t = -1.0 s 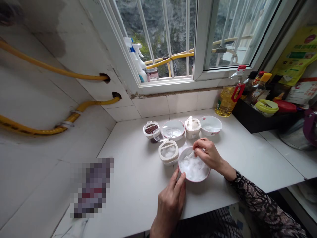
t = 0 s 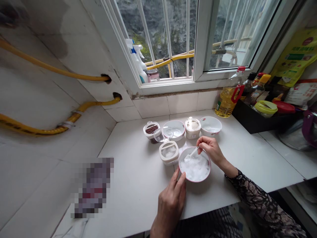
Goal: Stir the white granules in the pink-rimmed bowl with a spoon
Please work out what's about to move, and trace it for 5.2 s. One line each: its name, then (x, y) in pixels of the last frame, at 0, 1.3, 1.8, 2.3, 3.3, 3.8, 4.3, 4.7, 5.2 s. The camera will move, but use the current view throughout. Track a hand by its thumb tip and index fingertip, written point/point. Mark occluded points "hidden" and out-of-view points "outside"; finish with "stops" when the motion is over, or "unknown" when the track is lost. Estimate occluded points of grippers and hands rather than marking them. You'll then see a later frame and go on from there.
small white plastic spoon: (192, 153) (190, 154) (191, 153) (192, 154) (179, 149) (190, 154) (192, 153) (192, 152) (178, 148)
right hand: (200, 145)/(197, 147) (196, 149)/(193, 152) (199, 147)/(195, 150) (198, 146)/(196, 149) (194, 149)/(188, 152) (195, 150)/(192, 154) (198, 146)/(196, 147) (200, 143)/(198, 144) (193, 149)/(186, 152)

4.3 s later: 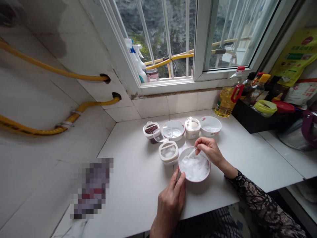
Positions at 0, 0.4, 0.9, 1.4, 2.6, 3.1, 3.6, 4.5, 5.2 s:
small white plastic spoon: (191, 153) (191, 153) (178, 149) (188, 158) (178, 150) (189, 153) (190, 155) (191, 156) (186, 149)
right hand: (198, 146)/(196, 147) (199, 143)/(197, 144) (193, 149)/(185, 152) (194, 151)/(191, 156) (189, 149)/(183, 152) (196, 148)/(193, 152) (196, 148)/(194, 151) (198, 145)/(196, 146) (197, 146)/(192, 150)

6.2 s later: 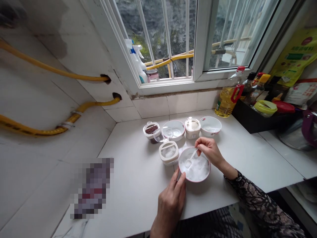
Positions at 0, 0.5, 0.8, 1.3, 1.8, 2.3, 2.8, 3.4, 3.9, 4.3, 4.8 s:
small white plastic spoon: (192, 157) (180, 143) (183, 149) (189, 157) (190, 156) (191, 154) (174, 152) (187, 157) (190, 155) (191, 155) (181, 144)
right hand: (198, 146)/(196, 149) (192, 142)/(189, 142) (195, 146)/(190, 150) (195, 150)/(192, 155) (196, 146)/(194, 148) (198, 143)/(196, 145) (188, 152)/(181, 155) (192, 151)/(189, 157) (196, 146)/(194, 149) (198, 145)/(195, 147) (192, 142)/(189, 142)

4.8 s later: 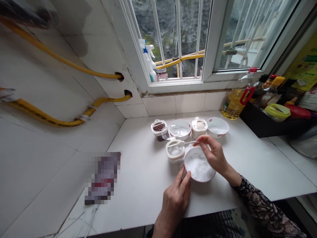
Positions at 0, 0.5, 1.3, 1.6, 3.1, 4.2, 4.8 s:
small white plastic spoon: (188, 143) (200, 154) (199, 155) (198, 159) (196, 157) (195, 152) (193, 149)
right hand: (199, 142)/(196, 142) (207, 146)/(204, 151) (205, 148)/(201, 153) (204, 150)/(201, 156) (202, 151)/(198, 155) (204, 143)/(202, 144) (204, 146)/(199, 149)

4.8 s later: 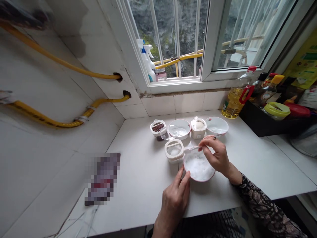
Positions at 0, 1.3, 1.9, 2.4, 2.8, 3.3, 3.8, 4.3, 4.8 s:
small white plastic spoon: (192, 149) (196, 153) (189, 145) (195, 158) (196, 155) (197, 154) (193, 146) (191, 147) (194, 156)
right hand: (203, 145)/(198, 149) (203, 144)/(201, 146) (202, 146)/(196, 149) (201, 151)/(199, 156) (202, 148)/(199, 153) (204, 147)/(201, 150) (203, 140)/(201, 141) (204, 146)/(199, 149) (201, 150)/(198, 155)

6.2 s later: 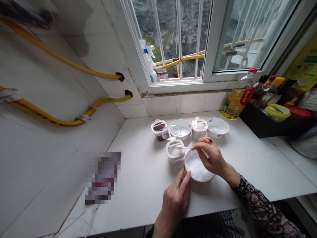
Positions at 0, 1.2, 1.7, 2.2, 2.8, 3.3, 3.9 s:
small white plastic spoon: (185, 148) (199, 156) (196, 158) (199, 156) (184, 149) (198, 156) (199, 156)
right hand: (199, 149)/(192, 152) (206, 149)/(203, 152) (202, 151)/(199, 156) (206, 147)/(203, 149) (195, 150)/(189, 153) (202, 152)/(199, 155) (205, 146)/(204, 148)

